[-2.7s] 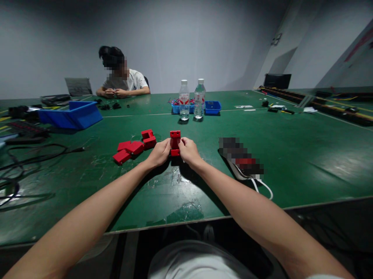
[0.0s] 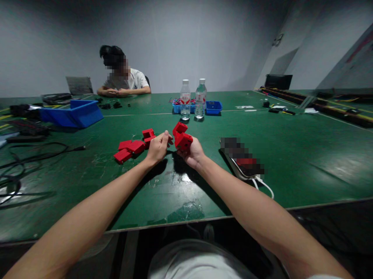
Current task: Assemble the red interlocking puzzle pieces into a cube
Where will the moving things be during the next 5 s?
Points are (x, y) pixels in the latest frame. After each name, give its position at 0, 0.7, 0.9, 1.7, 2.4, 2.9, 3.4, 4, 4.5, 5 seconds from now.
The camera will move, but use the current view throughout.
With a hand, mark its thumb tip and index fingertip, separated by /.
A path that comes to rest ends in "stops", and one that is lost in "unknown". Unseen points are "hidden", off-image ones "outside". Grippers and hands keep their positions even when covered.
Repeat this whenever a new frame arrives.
red U-shaped puzzle piece: (182, 137) (174, 141) (174, 142) (177, 140) (174, 139) (170, 144) (169, 147) (166, 144) (165, 145) (161, 141)
flat red puzzle block: (135, 145) hidden hidden (135, 125) (164, 144) (169, 145) (171, 144) (174, 143) (176, 144) (183, 137)
left hand: (168, 131)/(172, 142) (157, 148)/(143, 136) (151, 150)/(140, 143) (143, 122)/(133, 120) (159, 132)/(165, 136) (160, 124)/(183, 139) (175, 136)/(179, 141) (167, 129)/(172, 138) (169, 130)/(175, 137) (163, 126)/(168, 135)
right hand: (183, 137)/(181, 137) (173, 141)/(174, 135) (173, 141)/(174, 136) (175, 137)/(177, 137) (173, 137)/(175, 138) (171, 142)/(173, 142) (167, 144)/(170, 146) (172, 143)/(175, 138) (171, 146)/(176, 137) (182, 135)/(186, 131)

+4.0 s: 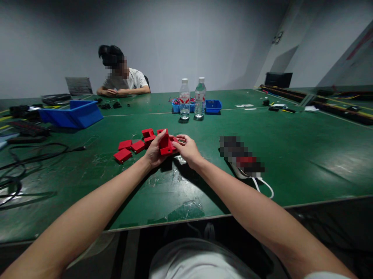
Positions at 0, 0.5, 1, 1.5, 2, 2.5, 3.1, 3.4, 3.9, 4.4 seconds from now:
flat red puzzle block: (174, 142) (175, 143) (183, 136) stops
left hand: (166, 128)/(172, 137) (168, 129)/(175, 137) (163, 126)/(168, 134) (174, 132)/(174, 137) stops
right hand: (172, 142)/(175, 137) (171, 145)/(175, 137) (182, 134)/(186, 130) (186, 135)/(188, 128) (181, 133)/(185, 133) (182, 133)/(182, 135) (187, 131)/(184, 133) (190, 131)/(182, 132) (192, 132)/(182, 132) (186, 130)/(186, 133)

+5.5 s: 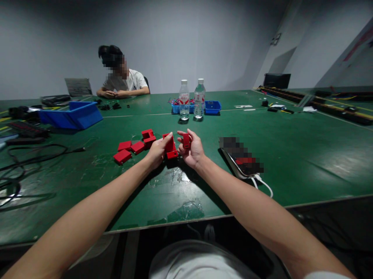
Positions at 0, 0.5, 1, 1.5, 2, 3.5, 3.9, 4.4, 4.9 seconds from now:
flat red puzzle block: (187, 142) (188, 142) (182, 142) (181, 137) (178, 139) stops
left hand: (174, 133)/(174, 140) (173, 133)/(174, 140) (174, 132)/(173, 140) (165, 127)/(169, 137) (161, 128)/(170, 135) (165, 132)/(174, 136) (169, 131)/(172, 135) (170, 131)/(173, 137) (169, 134)/(170, 138)
right hand: (187, 129)/(180, 132) (194, 129)/(180, 132) (181, 135)/(188, 131) (172, 137)/(181, 135) (170, 138)/(181, 129) (173, 139)/(175, 141) (174, 139)/(175, 141) (172, 139)/(173, 141) (172, 140)/(175, 144)

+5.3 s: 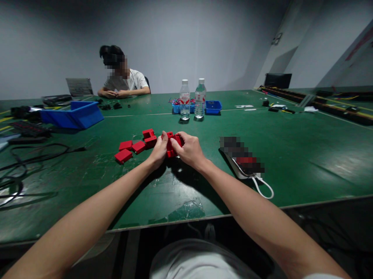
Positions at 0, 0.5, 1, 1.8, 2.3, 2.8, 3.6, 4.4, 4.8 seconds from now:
flat red puzzle block: (176, 141) (173, 143) (173, 143) (168, 144) hidden hidden hidden (171, 144) (171, 144)
right hand: (171, 140)/(174, 143) (174, 134)/(174, 145) (173, 135)/(171, 145) (168, 140)/(171, 132) (165, 143)/(171, 139) (162, 149)/(173, 137) (162, 148)/(167, 141) (168, 161)/(170, 133) (168, 160)/(169, 139)

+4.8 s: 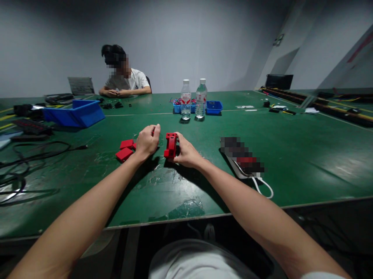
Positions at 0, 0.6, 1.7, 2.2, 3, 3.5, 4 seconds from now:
flat red puzzle block: (135, 146) hidden (138, 126) (175, 136) (185, 136) (191, 139) (189, 136)
left hand: (159, 125)/(163, 133) (161, 143)/(148, 139) (143, 120)/(132, 118) (177, 138)/(171, 124) (176, 164)/(175, 136) stops

